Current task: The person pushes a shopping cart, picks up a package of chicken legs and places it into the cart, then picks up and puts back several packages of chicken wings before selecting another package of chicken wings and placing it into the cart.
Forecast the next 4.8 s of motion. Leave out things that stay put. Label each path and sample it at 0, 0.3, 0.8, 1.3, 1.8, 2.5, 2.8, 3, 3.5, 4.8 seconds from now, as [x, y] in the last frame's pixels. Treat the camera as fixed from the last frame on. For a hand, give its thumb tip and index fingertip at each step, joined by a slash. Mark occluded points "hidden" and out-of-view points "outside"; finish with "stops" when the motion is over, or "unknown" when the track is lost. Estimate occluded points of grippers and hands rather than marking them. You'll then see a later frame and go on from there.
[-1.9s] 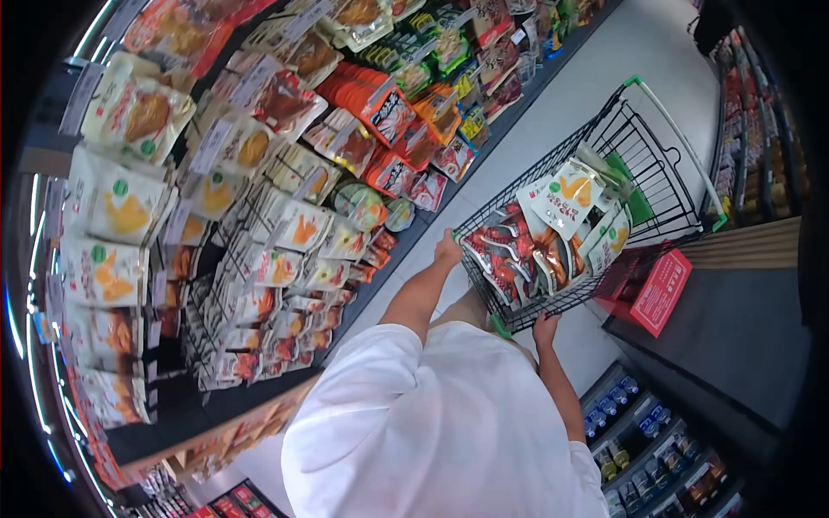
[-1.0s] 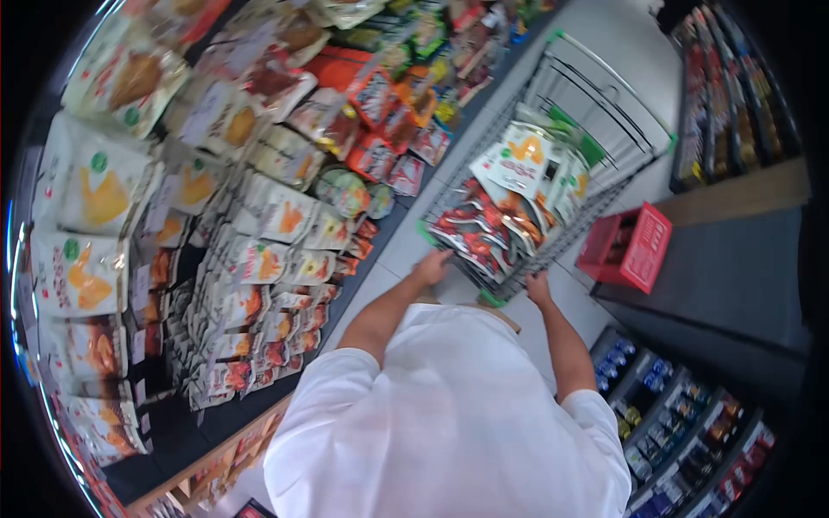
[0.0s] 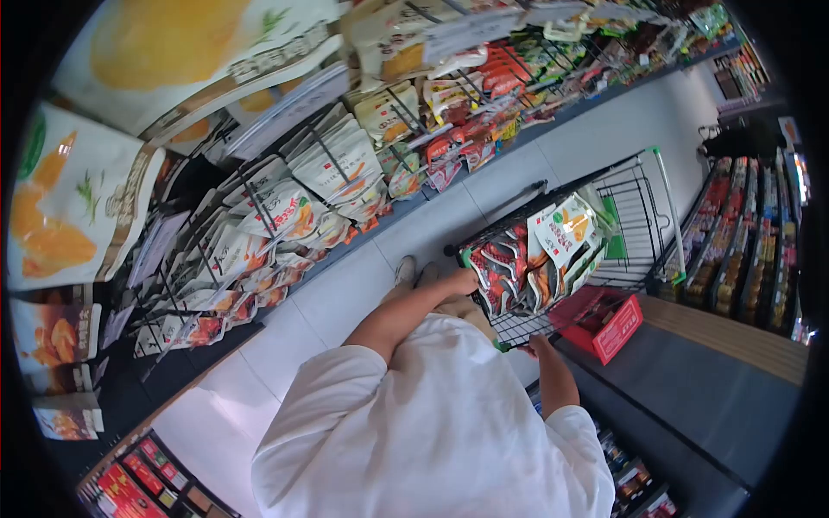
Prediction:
white salt-baked chicken wing pouch: [567, 227] [567, 227] [567, 227] [567, 227] [567, 227] [561, 223] [556, 221] [563, 218] [581, 224] [426, 207]
left hand: [475, 286]/[476, 286] [470, 284]/[479, 274] [475, 279]/[482, 271] [467, 283]/[487, 266] [461, 271]/[482, 256] [468, 268]/[480, 257] [430, 253]/[434, 242] [404, 262]/[406, 254] [432, 237]/[436, 230] [431, 244]/[424, 235]
right hand: [528, 328]/[520, 333] [531, 334]/[523, 339] [539, 331]/[543, 335] [533, 331]/[533, 333] [518, 325]/[517, 324] [578, 267]/[579, 266] [563, 246]/[562, 257] [563, 244]/[562, 251] [605, 234]/[605, 236] [548, 241]/[545, 237]

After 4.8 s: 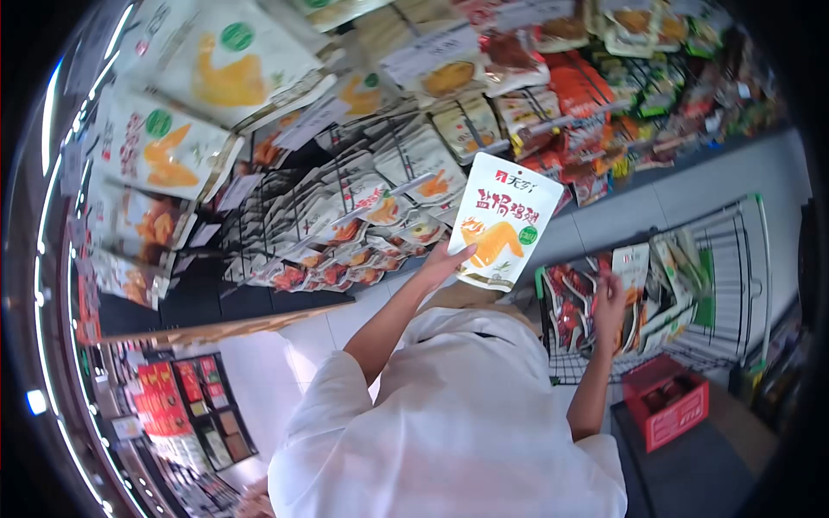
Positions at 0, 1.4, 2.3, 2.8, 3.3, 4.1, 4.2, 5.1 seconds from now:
white salt-baked chicken wing pouch: [503, 223] [354, 199] [336, 180] [337, 181] [335, 182] [331, 170] [331, 167] [336, 106]
left hand: [473, 249]/[474, 242] [315, 258]/[328, 250] [289, 251]/[303, 238] [291, 252]/[305, 240] [288, 255]/[301, 241] [287, 243]/[300, 231] [286, 239]/[299, 226] [346, 321]/[352, 318]
right hand: [602, 279]/[602, 275] [281, 181]/[289, 168] [266, 175]/[266, 163] [271, 172]/[270, 160] [271, 172]/[267, 163] [262, 159]/[257, 148] [264, 153]/[256, 140] [312, 104]/[309, 88]

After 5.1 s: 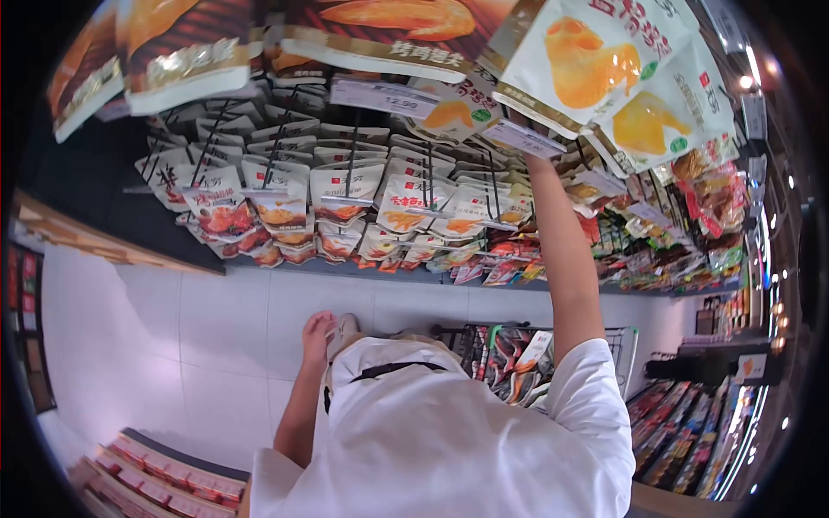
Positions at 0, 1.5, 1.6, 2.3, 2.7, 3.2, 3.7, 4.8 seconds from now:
white and brown roasted wing tip pouch: [531, 359] [555, 346] [555, 344] [580, 362] [610, 335] [539, 262] [453, 252] [486, 254]
left hand: [326, 317]/[329, 314] [418, 303]/[406, 303] [430, 309]/[418, 308] [450, 309]/[442, 308] [549, 313]/[555, 301] [517, 279]/[513, 267] [416, 212]/[416, 210] [467, 285]/[457, 276]
right hand: [516, 111]/[524, 100] [532, 351]/[551, 350] [534, 349]/[553, 349] [574, 372]/[566, 371] [598, 348]/[593, 344] [509, 308]/[535, 275] [495, 243]/[486, 233] [494, 258]/[487, 252]

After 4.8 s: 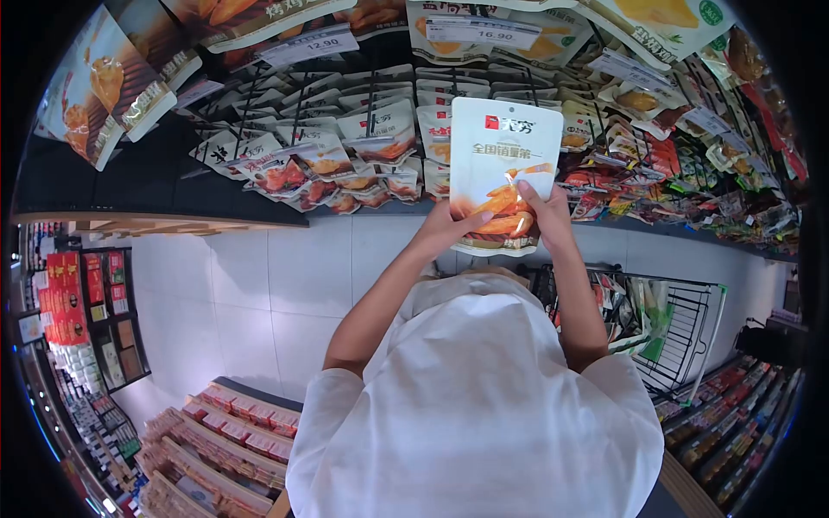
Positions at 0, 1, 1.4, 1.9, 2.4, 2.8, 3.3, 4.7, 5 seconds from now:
white and brown roasted wing tip pouch: [503, 177] [484, 172] [425, 160] [383, 129] [360, 108] [352, 113] [351, 116] [361, 32] [361, 32]
left hand: [489, 215]/[486, 206] [479, 207]/[472, 199] [336, 129]/[316, 112] [243, 70]/[267, 66] [237, 59]/[265, 56] [239, 65]/[266, 60] [242, 69]/[270, 66] [346, 198]/[357, 199] [376, 278]/[382, 274]
right hand: [523, 184]/[520, 177] [512, 170]/[502, 168] [461, 161]/[453, 160] [403, 133]/[406, 129] [372, 112]/[377, 108] [363, 115]/[369, 111] [363, 116]/[369, 111] [458, 123]/[452, 119] [550, 301]/[546, 294]

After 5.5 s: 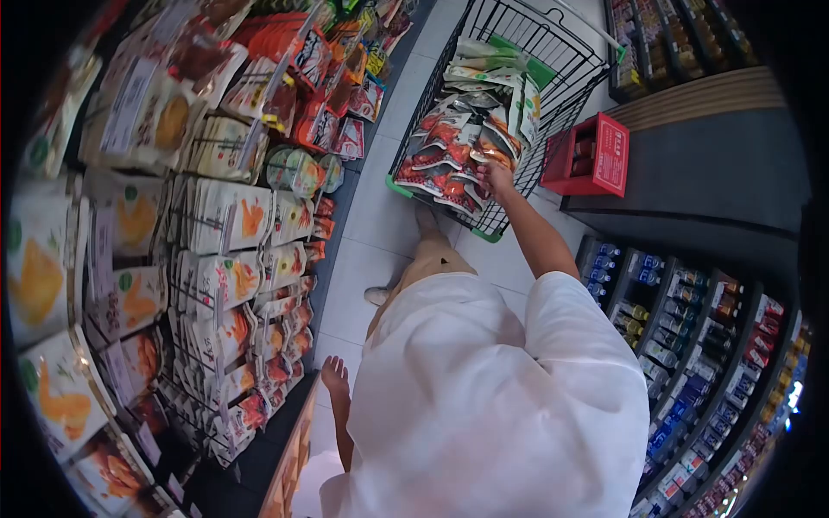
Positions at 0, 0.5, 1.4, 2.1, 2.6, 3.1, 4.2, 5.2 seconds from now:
white salt-baked chicken leg pouch: [527, 110] [525, 113] [578, 92] [310, 311] [302, 345] [237, 295] [161, 241] [160, 239]
left hand: [326, 359]/[328, 354] [350, 341]/[350, 337] [348, 310]/[346, 306] [312, 355]/[302, 338] [302, 370]/[295, 357] [260, 336]/[258, 317] [83, 303]/[90, 302] [86, 309]/[94, 301]
right hand: [486, 164]/[482, 163] [532, 145]/[518, 139] [563, 93]/[562, 91] [333, 281]/[320, 275] [307, 297]/[312, 296] [261, 311]/[248, 289] [201, 232]/[189, 229] [184, 234]/[174, 231]

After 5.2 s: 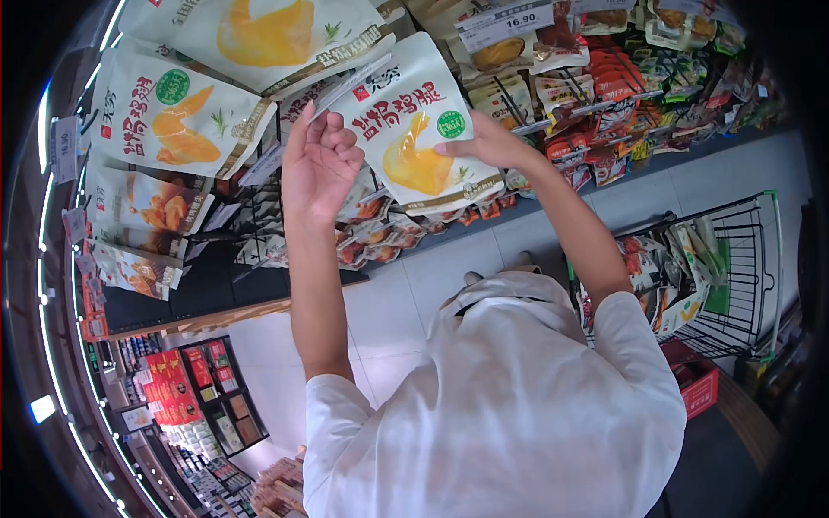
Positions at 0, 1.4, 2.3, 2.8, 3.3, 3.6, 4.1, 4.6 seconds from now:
white salt-baked chicken leg pouch: [414, 127] [395, 84] stops
white chicken pouch with yellow picture: [684, 311] [684, 311] [684, 311] [681, 312] [689, 309] [685, 315] [654, 325] [438, 343]
left hand: [306, 111]/[322, 114] [424, 300]/[430, 299] [457, 318]/[458, 315] [464, 338]/[461, 334] [460, 341]/[459, 336] [451, 344]/[453, 339] [436, 340]/[439, 333] [408, 355]/[392, 334]
right hand: [439, 150]/[429, 133] [586, 276]/[587, 272] [667, 325]/[658, 318] [663, 324]/[663, 322] [679, 324]/[677, 319] [669, 339]/[670, 334] [669, 338]/[665, 350] [452, 344]/[459, 339]

